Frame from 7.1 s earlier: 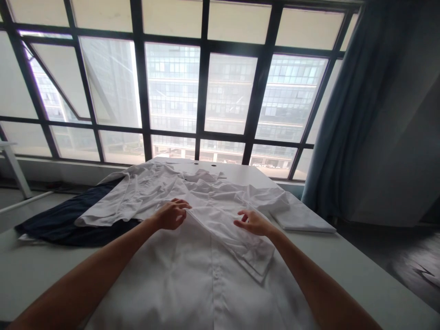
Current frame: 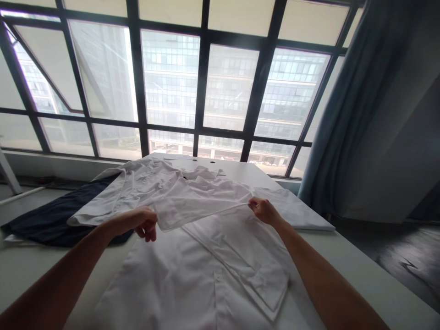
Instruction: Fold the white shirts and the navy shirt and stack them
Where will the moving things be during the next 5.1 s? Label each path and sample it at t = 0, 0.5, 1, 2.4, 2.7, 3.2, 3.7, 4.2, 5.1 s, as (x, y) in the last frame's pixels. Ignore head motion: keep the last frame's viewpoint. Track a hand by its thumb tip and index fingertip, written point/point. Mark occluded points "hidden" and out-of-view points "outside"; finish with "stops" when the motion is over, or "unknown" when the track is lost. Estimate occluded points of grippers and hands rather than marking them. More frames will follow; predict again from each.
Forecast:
white button-up shirt: (208, 238) (208, 240) (210, 239) (205, 222) (205, 221) (204, 223) (205, 223) (207, 226) (213, 235)
left hand: (159, 219)/(149, 229) (178, 226)/(171, 224) (165, 254)/(173, 248) (170, 251)/(182, 240) (166, 253)/(180, 242) (193, 255)/(200, 232) (197, 251)/(200, 226) (196, 254)/(205, 237) (162, 216)/(158, 209)
right hand: (249, 205)/(248, 206) (252, 215)/(247, 213) (249, 210)/(243, 210) (237, 185)/(236, 184) (238, 183)/(235, 181) (228, 192)/(232, 189) (230, 186)/(235, 183) (222, 212)/(225, 203) (257, 221)/(264, 212)

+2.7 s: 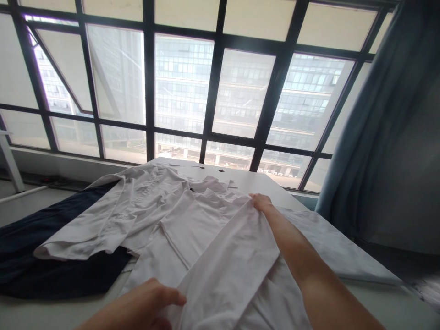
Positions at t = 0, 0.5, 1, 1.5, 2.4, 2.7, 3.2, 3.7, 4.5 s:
white button-up shirt: (217, 255) (216, 259) (217, 258) (223, 269) (229, 281) (233, 287) (253, 305) (265, 315) (247, 323)
left hand: outside/(184, 303) outside/(215, 287) outside/(214, 274) outside/(221, 295) (161, 251)/(156, 237) (156, 285)/(144, 278) (199, 284)/(189, 283) outside outside
right hand: (256, 201)/(251, 197) (243, 212)/(247, 207) (245, 205)/(250, 199) (241, 245)/(241, 229) (288, 262)/(294, 247) (300, 269)/(306, 266) unknown

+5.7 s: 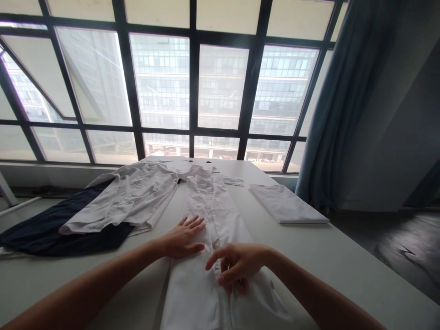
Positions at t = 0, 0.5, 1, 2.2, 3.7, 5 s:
white button-up shirt: (214, 240) (215, 245) (212, 244) (211, 232) (212, 227) (216, 224)
left hand: (205, 250)/(208, 227) (203, 301)/(215, 246) unknown
right hand: (219, 282)/(206, 272) (236, 300)/(223, 289) (232, 323)/(217, 302) (200, 275)/(194, 243) (203, 272)/(195, 240) (203, 263)/(197, 244)

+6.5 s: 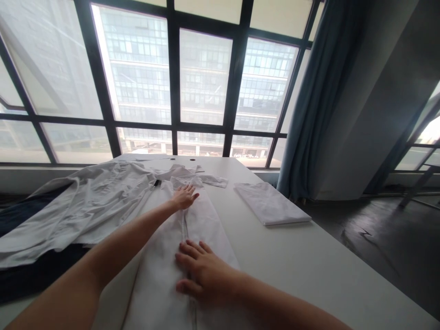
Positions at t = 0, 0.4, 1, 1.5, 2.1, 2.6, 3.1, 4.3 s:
white button-up shirt: (187, 242) (191, 253) (182, 259) (185, 224) (184, 230) (181, 238) (184, 242) (185, 243)
left hand: (198, 195)/(196, 188) (155, 242)/(163, 227) outside/(161, 287) (122, 213)/(144, 229) (160, 209)/(157, 212) (149, 243)/(145, 224) (147, 260)/(146, 230) (153, 229)/(153, 217)
right hand: (175, 287)/(173, 253) (227, 231)/(215, 219) (221, 273)/(206, 255) (217, 224)/(214, 234) (211, 216)/(208, 210) (214, 240)/(217, 225) (228, 279)/(223, 239) (207, 230)/(211, 217)

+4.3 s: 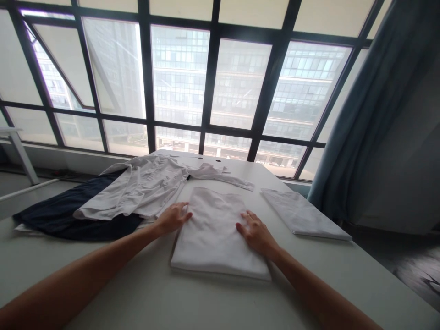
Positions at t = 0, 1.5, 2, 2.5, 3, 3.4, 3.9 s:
white button-up shirt: (217, 232) (228, 263) (228, 263) (209, 243) (207, 238) (215, 232) (219, 221)
left hand: (191, 214)/(190, 204) (199, 217)/(202, 206) (207, 233)/(205, 213) (197, 214)/(199, 204) (192, 221)/(190, 208) (198, 225)/(199, 211) (202, 232)/(203, 217)
right hand: (237, 224)/(241, 215) (238, 215)/(236, 205) (236, 217)/(238, 208) (216, 240)/(212, 223) (224, 233)/(225, 218) (232, 224)/(235, 213) (242, 221)/(248, 224)

